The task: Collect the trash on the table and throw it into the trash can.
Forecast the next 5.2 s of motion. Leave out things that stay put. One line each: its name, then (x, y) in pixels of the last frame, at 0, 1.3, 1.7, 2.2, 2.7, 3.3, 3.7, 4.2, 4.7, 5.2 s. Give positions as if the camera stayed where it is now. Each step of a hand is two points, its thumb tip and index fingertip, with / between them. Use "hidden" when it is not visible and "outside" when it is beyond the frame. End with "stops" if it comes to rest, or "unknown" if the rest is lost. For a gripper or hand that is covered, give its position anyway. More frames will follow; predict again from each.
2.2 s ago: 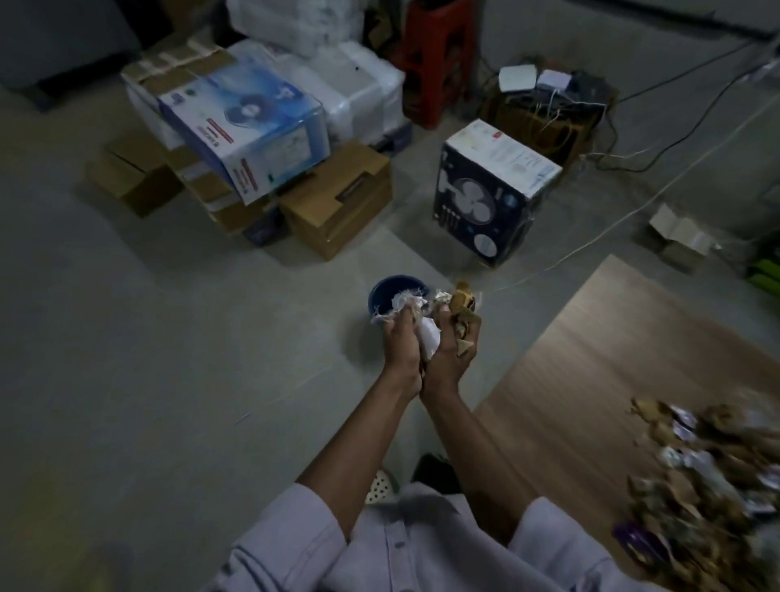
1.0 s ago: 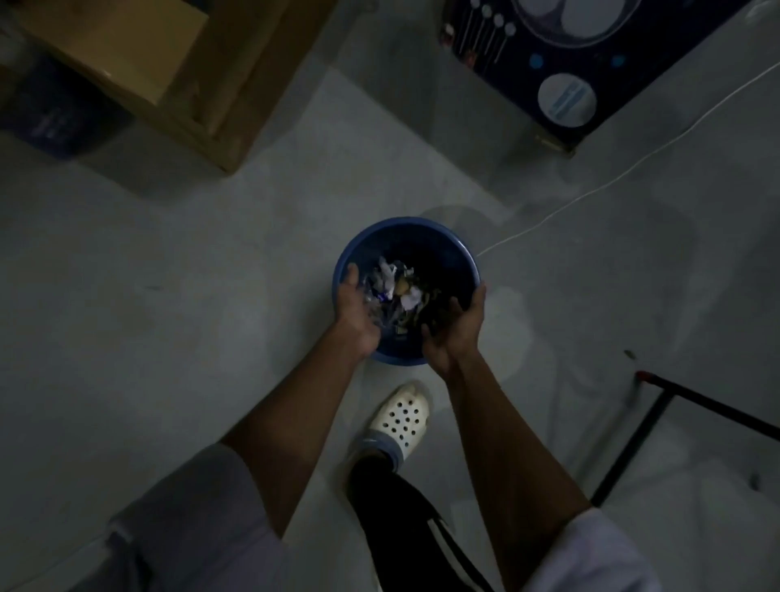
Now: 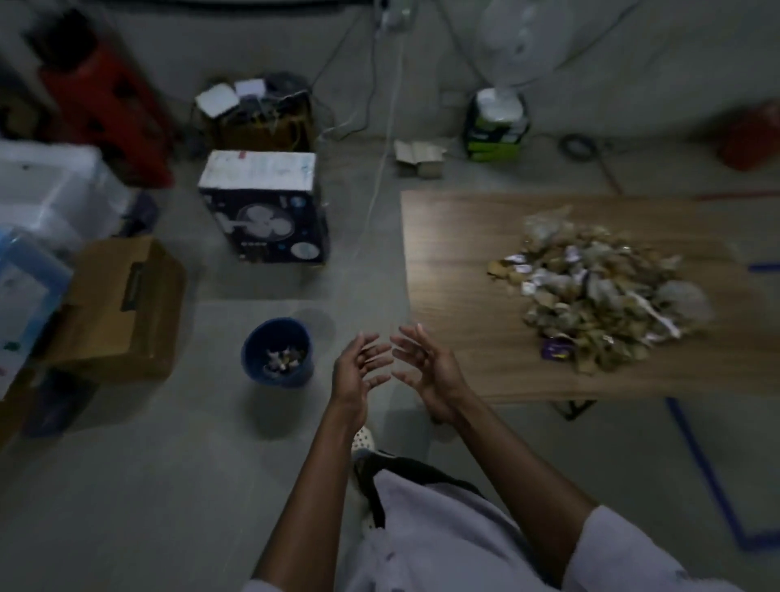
handful of brown cardboard scraps: (579, 344) (600, 319) (593, 319) (635, 290) (649, 275) (646, 260) (630, 265) (570, 256) (369, 294) (255, 327)
left hand: (362, 337)/(382, 339) (590, 316)/(577, 317) (579, 310)/(572, 316) (591, 288)/(611, 286) (606, 247)/(577, 245) (612, 247)/(610, 260) (601, 258)/(621, 252) (553, 248)/(541, 242) (352, 296)/(345, 294) (237, 329)/(242, 328)
right hand: (414, 329)/(396, 331) (578, 338)/(585, 307) (573, 327)/(578, 317) (606, 300)/(631, 286) (639, 287)/(644, 273) (637, 262)/(649, 255) (618, 265)/(620, 248) (563, 260)/(550, 257) (369, 305)/(362, 289) (247, 333)/(251, 326)

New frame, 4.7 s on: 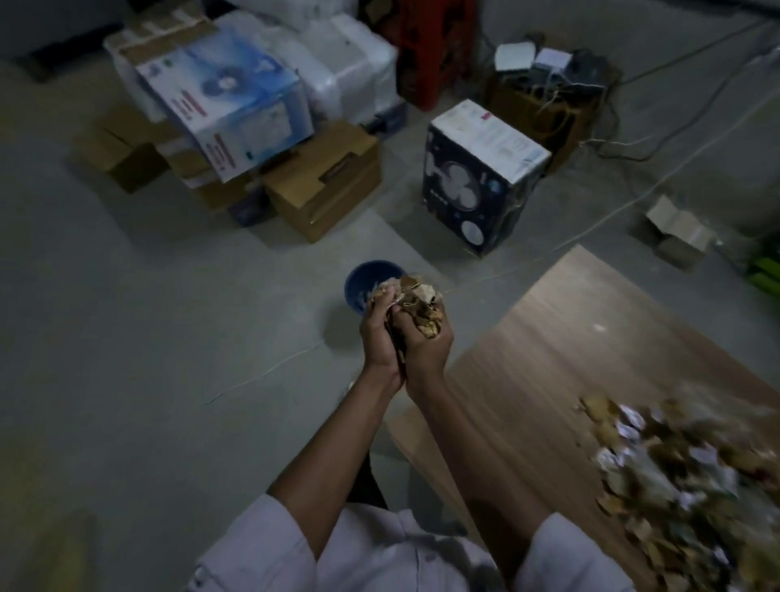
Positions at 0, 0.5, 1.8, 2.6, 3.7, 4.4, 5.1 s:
handful of brown cardboard scraps: (409, 305) (364, 260) (382, 296) stops
left hand: (395, 294)/(400, 288) (349, 248)/(354, 250) (400, 265)/(415, 271) (592, 561)/(593, 581) (698, 563)/(710, 554) outside outside
right hand: (397, 314)/(410, 296) (351, 257)/(360, 254) (450, 281)/(431, 280) outside outside outside outside

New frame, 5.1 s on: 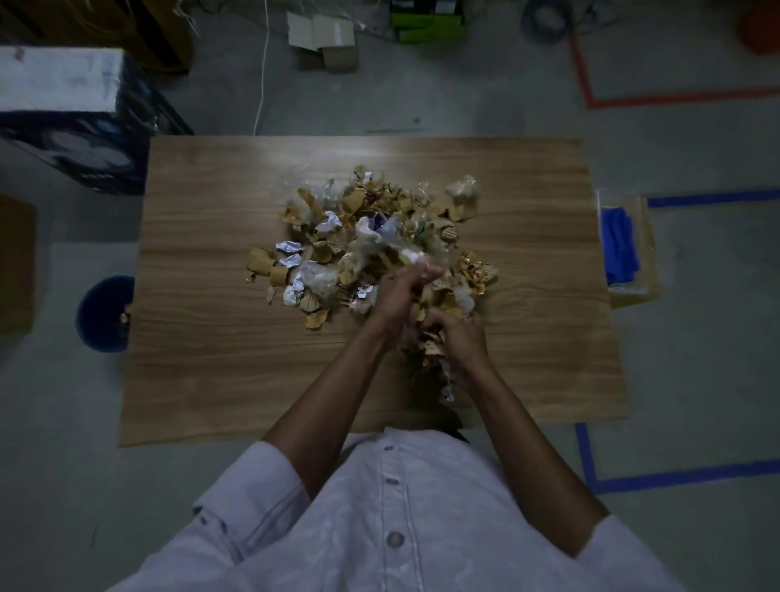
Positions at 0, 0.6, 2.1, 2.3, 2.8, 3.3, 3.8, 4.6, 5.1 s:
handful of cardboard and plastic scraps: (435, 305) (431, 311) (429, 318) (412, 332) (398, 345) (387, 337) (417, 302) (363, 277) (120, 356)
left hand: (420, 259)/(437, 273) (431, 290)/(437, 293) (439, 282)/(434, 290) (403, 294)/(399, 300) (376, 323)/(375, 329) (374, 312)/(375, 317) (402, 290)/(416, 300) (333, 266)/(354, 267) (15, 392)/(23, 394)
right hand: (425, 325)/(424, 315) (420, 291)/(428, 287) (416, 305)/(440, 288) (417, 350)/(440, 310) (404, 377)/(438, 314) (411, 330)/(409, 320) (410, 279)/(432, 273) (336, 270)/(336, 269) outside/(11, 390)

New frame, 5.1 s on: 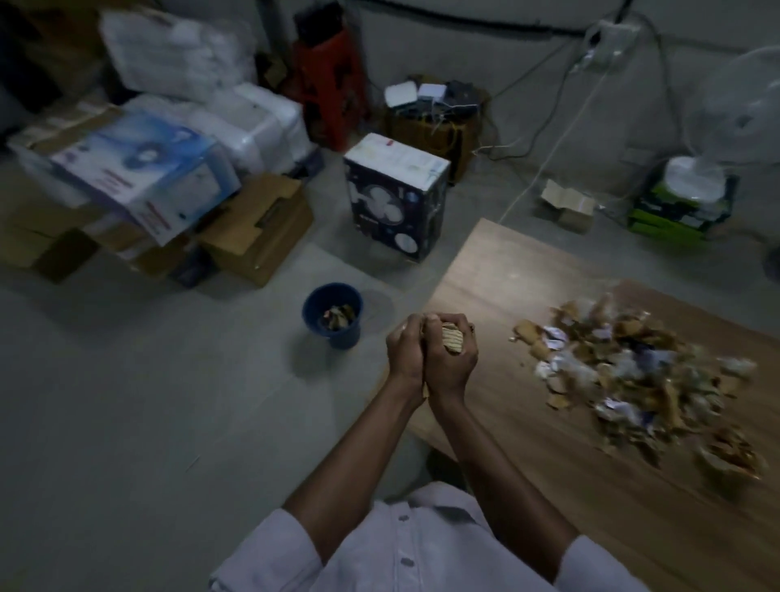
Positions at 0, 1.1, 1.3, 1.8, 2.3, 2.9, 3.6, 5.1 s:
handful of cardboard and plastic scraps: (441, 339) (339, 311) (339, 321) (337, 330) (331, 317) stops
handful of paper, plastic and cardboard scraps: hidden hidden hidden hidden hidden (552, 365) (595, 372) (656, 361)
left hand: (425, 325)/(437, 329) (313, 271)/(325, 279) (318, 286)/(329, 292) (315, 293)/(326, 302) (331, 247)/(342, 257) (461, 376)/(466, 384) (566, 346)/(548, 321) (670, 332)/(679, 334)
right hand: (435, 318)/(435, 323) (315, 269)/(324, 267) (320, 284)/(326, 286) (343, 287)/(337, 294) (362, 257)/(354, 261) (493, 384)/(486, 375) (581, 394)/(660, 408) (640, 350)/(645, 344)

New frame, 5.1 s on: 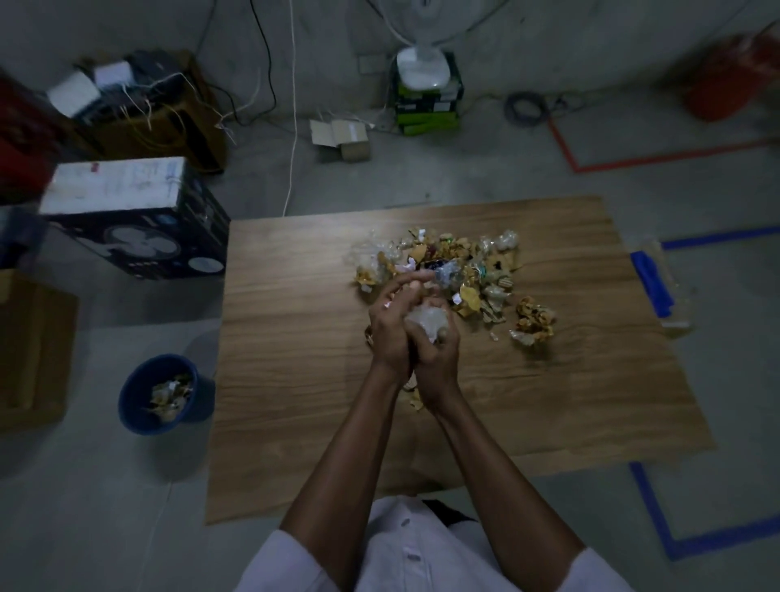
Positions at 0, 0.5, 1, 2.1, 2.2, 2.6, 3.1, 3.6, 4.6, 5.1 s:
handful of paper, plastic and cardboard scraps: (423, 320) (435, 317) (336, 303) (143, 392) (155, 393) (165, 394) stops
left hand: (417, 288)/(429, 280) (429, 301)/(439, 282) (313, 279)/(322, 280) (110, 382)/(121, 382) (125, 384)/(140, 383) (115, 388)/(128, 382) (58, 347)/(74, 336) (348, 367)/(347, 354) (387, 343)/(380, 331) (433, 327)/(423, 313)
right hand: (404, 320)/(411, 302) (432, 297)/(429, 288) (326, 283)/(320, 288) (105, 378)/(112, 377) (127, 372)/(133, 378) (162, 363)/(164, 373) (109, 329)/(109, 332) (379, 356)/(369, 344) (424, 335)/(463, 311) (449, 315)/(485, 283)

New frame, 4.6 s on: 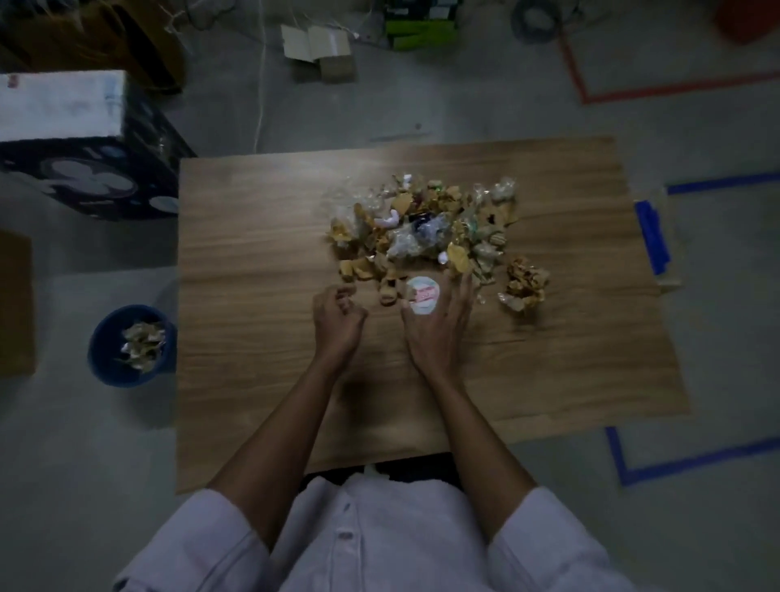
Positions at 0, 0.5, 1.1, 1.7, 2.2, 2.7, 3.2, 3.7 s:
handful of clear wrappers and cardboard scraps: (417, 245) (429, 251) (434, 240) (427, 257) (439, 246) (469, 249) (490, 238) (488, 254)
left hand: (364, 310)/(357, 294) (416, 292)/(405, 274) (422, 237)/(425, 221) (422, 264)/(426, 252) (403, 220)/(401, 213) (451, 234)/(474, 236) (493, 222)/(501, 229) (464, 246)/(487, 252)
right hand: (406, 301)/(450, 274) (434, 278)/(476, 242) (421, 264)/(439, 213) (428, 261)/(436, 240) (441, 264)/(453, 254) (460, 272)/(464, 251) (504, 219)/(521, 184) (452, 273)/(484, 214)

